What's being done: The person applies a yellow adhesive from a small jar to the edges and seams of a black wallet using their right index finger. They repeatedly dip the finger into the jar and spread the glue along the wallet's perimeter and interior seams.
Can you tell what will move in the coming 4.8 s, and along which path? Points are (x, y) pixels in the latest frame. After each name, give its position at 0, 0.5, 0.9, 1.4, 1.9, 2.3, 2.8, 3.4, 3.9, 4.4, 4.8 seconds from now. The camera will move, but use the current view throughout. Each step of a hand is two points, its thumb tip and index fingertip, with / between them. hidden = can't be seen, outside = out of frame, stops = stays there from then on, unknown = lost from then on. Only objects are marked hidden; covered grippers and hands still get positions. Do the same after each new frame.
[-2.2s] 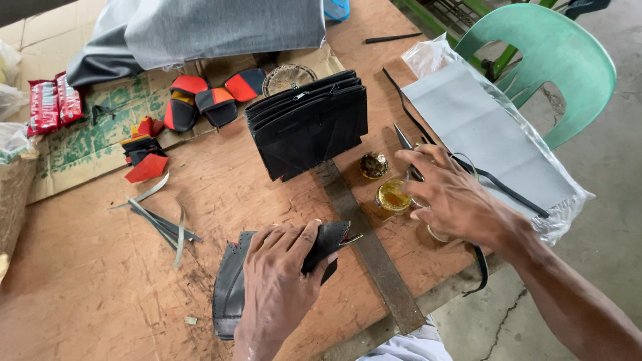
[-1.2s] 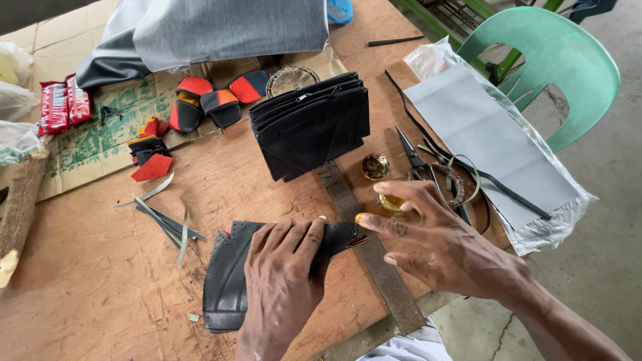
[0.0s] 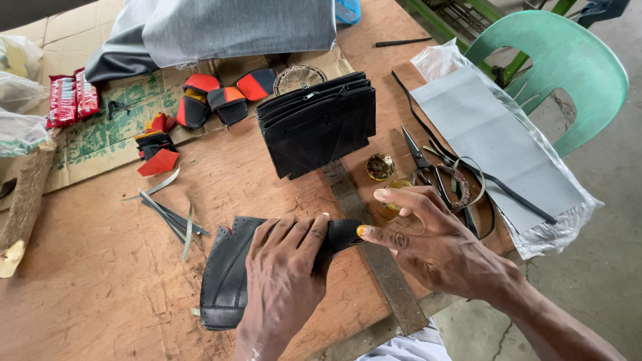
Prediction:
black leather wallet panel with zipper: (264, 264) (259, 268) (258, 274) (274, 283) (279, 288) (275, 286) (250, 270) (246, 276) (281, 277) (278, 274) (328, 206)
left hand: (329, 253)/(322, 212) (325, 258)/(325, 221) (336, 260)/(326, 244) (340, 280)/(334, 253) (335, 286)/(333, 260) (327, 282)/(328, 252) (322, 266)/(319, 245) (322, 268)/(311, 254) (256, 289)/(286, 232) (232, 247)/(263, 211) (188, 242)/(169, 224)
right hand: (390, 258)/(363, 242) (387, 257)/(356, 251) (393, 252)/(356, 249) (396, 251)/(362, 254) (396, 249)/(362, 253) (402, 253)/(371, 254) (425, 240)/(397, 239) (381, 261)/(350, 257) (495, 196)/(550, 153) (350, 256)/(361, 193) (384, 211)/(392, 157)

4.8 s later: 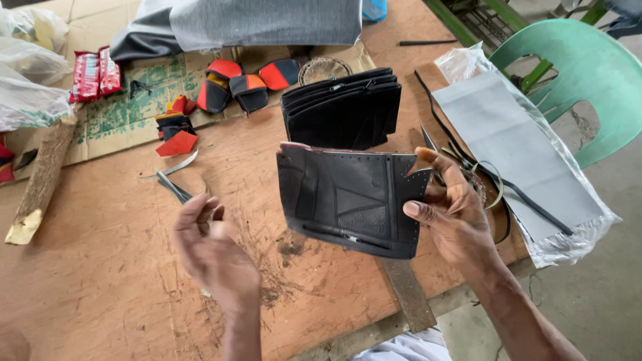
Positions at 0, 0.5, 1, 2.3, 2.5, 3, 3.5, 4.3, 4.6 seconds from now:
black leather wallet panel with zipper: (351, 198) (349, 228) (325, 243) (303, 237) (301, 237) (295, 238) (292, 239) (319, 282) (324, 291)
left hand: (215, 219)/(194, 200) (403, 232)/(361, 163) (373, 243)/(350, 185) (351, 228)/(330, 178) (354, 225)/(328, 178) (342, 234)/(330, 179) (335, 229)/(339, 180) (359, 283)/(355, 252) (365, 273)/(374, 249)
right hand: (409, 207)/(419, 155) (412, 229)/(425, 151) (423, 230)/(418, 202) (409, 238)/(412, 194) (400, 249)/(392, 209) (403, 240)/(388, 208) (402, 248)/(378, 223) (423, 281)/(404, 249) (425, 280)/(406, 244)

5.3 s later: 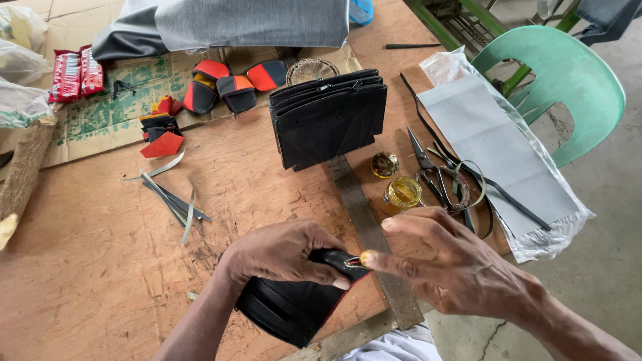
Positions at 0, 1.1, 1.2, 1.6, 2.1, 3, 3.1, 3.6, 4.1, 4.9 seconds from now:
black leather wallet panel with zipper: (293, 291) (287, 275) (289, 275) (290, 272) (295, 272) (289, 278) (287, 277) (288, 278) (260, 240) (253, 238)
left hand: (341, 293)/(344, 276) (341, 278)/(332, 265) (343, 280)/(339, 261) (346, 279)/(346, 260) (352, 280)/(347, 265) (344, 287)/(349, 269) (343, 289)/(346, 272) (351, 296)/(348, 268) (331, 238)/(331, 220) (328, 241)/(328, 216)
right hand: (407, 286)/(373, 265) (416, 231)/(406, 190) (414, 227)/(405, 199) (418, 226)/(404, 192) (446, 223)/(454, 193) (415, 281)/(389, 260) (412, 285)/(385, 264) (402, 274)/(378, 244) (407, 269)/(388, 239) (399, 252)/(377, 229)

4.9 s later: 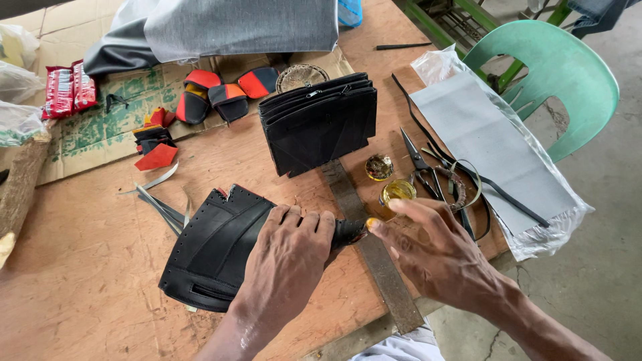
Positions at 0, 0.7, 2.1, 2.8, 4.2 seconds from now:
black leather wallet panel with zipper: (247, 248) (251, 254) (270, 273) (280, 278) (273, 284)
left hand: (322, 247)/(321, 222) (338, 242)/(321, 232) (343, 282)/(324, 266) (346, 289)/(326, 274) (331, 290)/(325, 270)
right hand: (394, 254)/(370, 233) (391, 257)/(366, 245) (380, 265)/(359, 246) (386, 258)/(363, 258) (399, 258)/(385, 242)

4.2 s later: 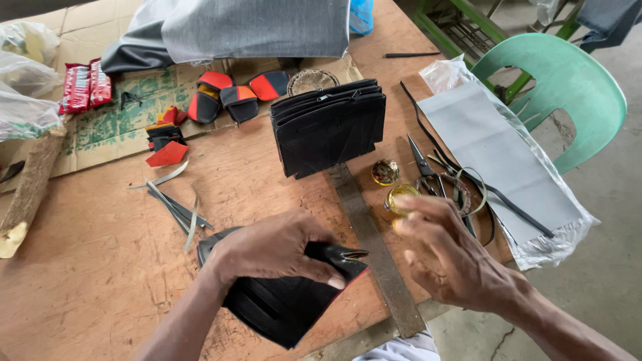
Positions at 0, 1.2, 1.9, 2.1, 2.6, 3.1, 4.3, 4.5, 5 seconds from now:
black leather wallet panel with zipper: (281, 281) (302, 241) (341, 280) (341, 281) (309, 263) (319, 261) (313, 263) (318, 269) (318, 273)
left hand: (339, 288)/(332, 269) (372, 232)/(321, 185) (333, 325)/(342, 203) (350, 317)/(352, 191) (352, 238)/(328, 217) (359, 235)/(327, 214) (353, 232)/(336, 220) (357, 233)/(333, 227) (356, 236)/(329, 232)
right hand: (405, 260)/(393, 243) (357, 231)/(370, 175) (372, 227)/(386, 160) (360, 228)/(387, 164) (413, 222)/(395, 182) (424, 224)/(405, 211) (388, 267)/(377, 198) (384, 265)/(371, 203) (385, 240)/(368, 207)

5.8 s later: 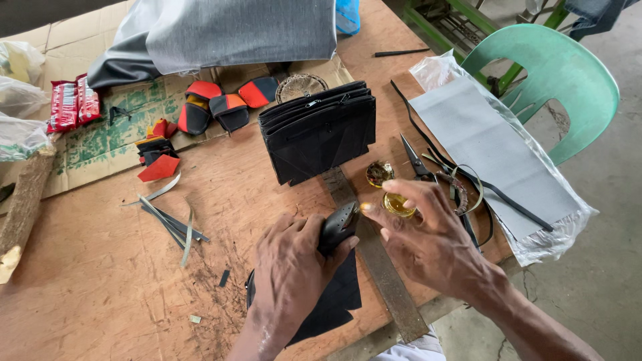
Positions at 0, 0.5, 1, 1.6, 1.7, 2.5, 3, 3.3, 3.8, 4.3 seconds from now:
black leather wallet panel with zipper: (309, 273) (303, 274) (307, 278) (322, 282) (322, 281) (306, 278) (297, 276) (284, 269) (279, 268) (278, 270)
left hand: (353, 240)/(325, 233) (350, 239)/(314, 233) (345, 243)/(314, 234) (359, 247)/(325, 243) (360, 244)/(329, 240) (349, 245)/(322, 247) (347, 245)/(322, 236) (325, 253)/(318, 232) (321, 248)/(313, 237) (326, 253)/(314, 230)
right hand: (385, 235)/(368, 213) (373, 258)/(353, 228) (408, 239)/(396, 197) (421, 231)/(425, 205) (425, 213)/(434, 186) (370, 273)/(347, 240) (383, 252)/(355, 233) (381, 250)/(361, 221) (382, 250)/(361, 231) (377, 264)/(348, 246)

